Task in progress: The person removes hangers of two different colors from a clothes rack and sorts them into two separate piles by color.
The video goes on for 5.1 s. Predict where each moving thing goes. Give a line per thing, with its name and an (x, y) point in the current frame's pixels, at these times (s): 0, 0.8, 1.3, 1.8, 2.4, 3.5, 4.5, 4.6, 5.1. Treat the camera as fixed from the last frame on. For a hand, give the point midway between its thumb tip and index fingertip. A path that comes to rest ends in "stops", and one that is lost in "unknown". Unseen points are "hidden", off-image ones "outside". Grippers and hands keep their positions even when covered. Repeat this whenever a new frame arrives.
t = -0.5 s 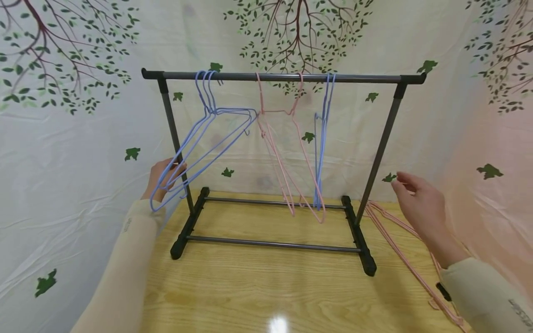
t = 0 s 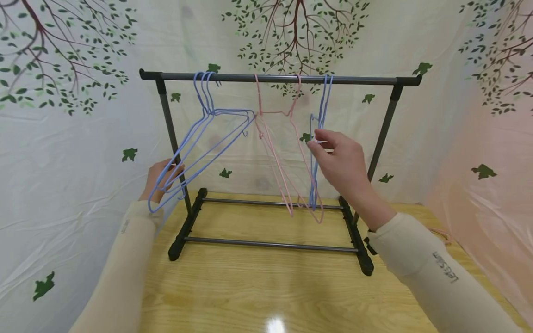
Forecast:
pink wire hanger: (296, 155) (297, 156) (304, 156) (312, 153) (318, 159) (323, 182) (312, 201) (315, 200) (324, 194)
right hand: (313, 138) (304, 152) (311, 153) (323, 147) (325, 156) (331, 190) (327, 213) (328, 212) (337, 210)

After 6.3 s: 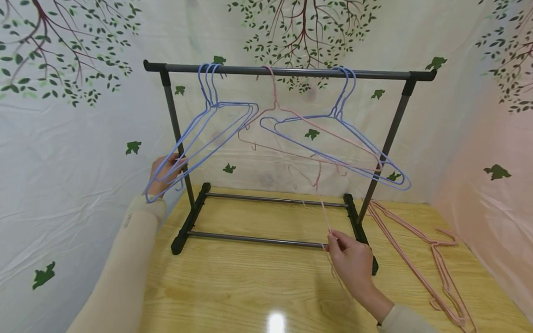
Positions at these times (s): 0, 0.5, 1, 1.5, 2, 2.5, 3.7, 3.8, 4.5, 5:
pink wire hanger: (321, 220) (328, 226) (335, 231) (347, 225) (390, 217) (433, 208) (460, 225) (445, 229) (429, 258) (412, 256)
right hand: (330, 233) (341, 237) (349, 244) (366, 246) (407, 236) (455, 237) (478, 240) (468, 247) (460, 259) (456, 255)

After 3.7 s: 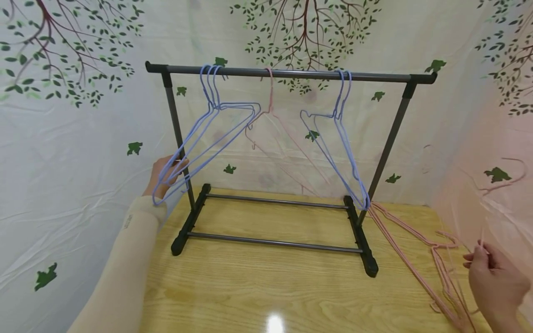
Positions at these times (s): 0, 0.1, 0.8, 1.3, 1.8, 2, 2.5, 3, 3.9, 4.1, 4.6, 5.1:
pink wire hanger: (462, 227) (447, 231) (430, 260) (412, 257) stops
pink wire hanger: (285, 154) (285, 154) (285, 154) (285, 154) (285, 154) (285, 154) (285, 154) (282, 154) (296, 141) (300, 138) (311, 150) (317, 159)
right hand: (479, 242) (469, 249) (460, 261) (457, 257) (451, 227) (449, 195) (351, 134) (290, 144) (310, 124) (314, 127) (329, 155) (352, 190)

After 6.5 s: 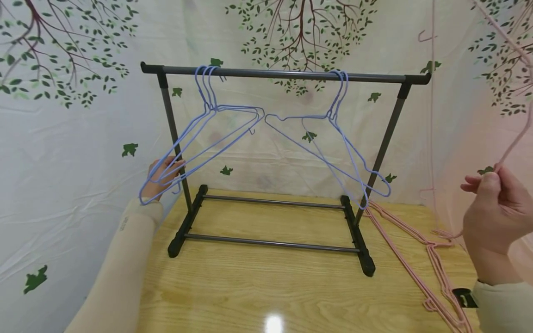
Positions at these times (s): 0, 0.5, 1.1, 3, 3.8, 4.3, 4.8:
pink wire hanger: (481, 120) (489, 165) (443, 230) (418, 264) stops
left hand: (185, 161) (186, 162) (187, 161) (185, 161) (167, 161) (171, 160) (155, 135)
right hand: (489, 169) (498, 200) (463, 239) (451, 206) (388, 127) (384, 131) (384, 132)

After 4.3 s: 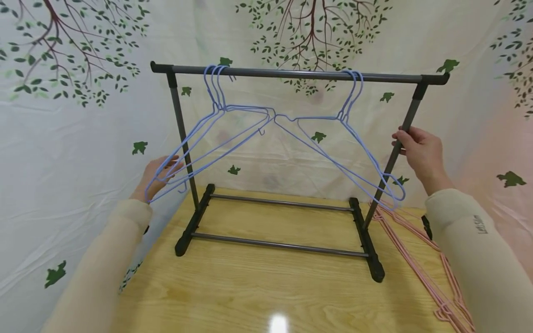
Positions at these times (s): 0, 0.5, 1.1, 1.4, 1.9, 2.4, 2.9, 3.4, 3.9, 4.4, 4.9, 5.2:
blue wire hanger: (208, 140) (208, 140) (207, 138) (209, 139) (207, 138) (199, 129) (172, 140) (150, 154) (171, 167) (186, 173) (199, 196) (217, 213)
left hand: (181, 159) (165, 135) (187, 139) (191, 142) (183, 135) (169, 126) (133, 133) (105, 154) (132, 168) (155, 177) (173, 194) (189, 207)

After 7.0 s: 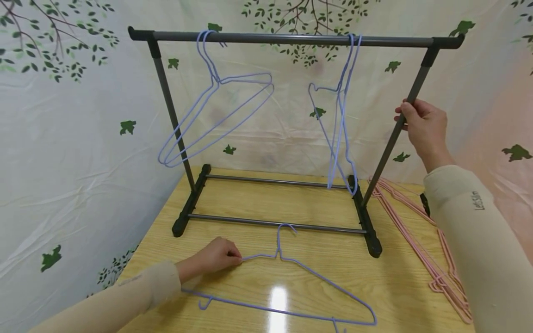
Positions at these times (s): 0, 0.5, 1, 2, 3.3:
blue wire hanger: (214, 112) (214, 112) (214, 112) (206, 113) (174, 108)
left hand: (242, 262) (243, 263) (245, 220) (181, 118) (141, 125)

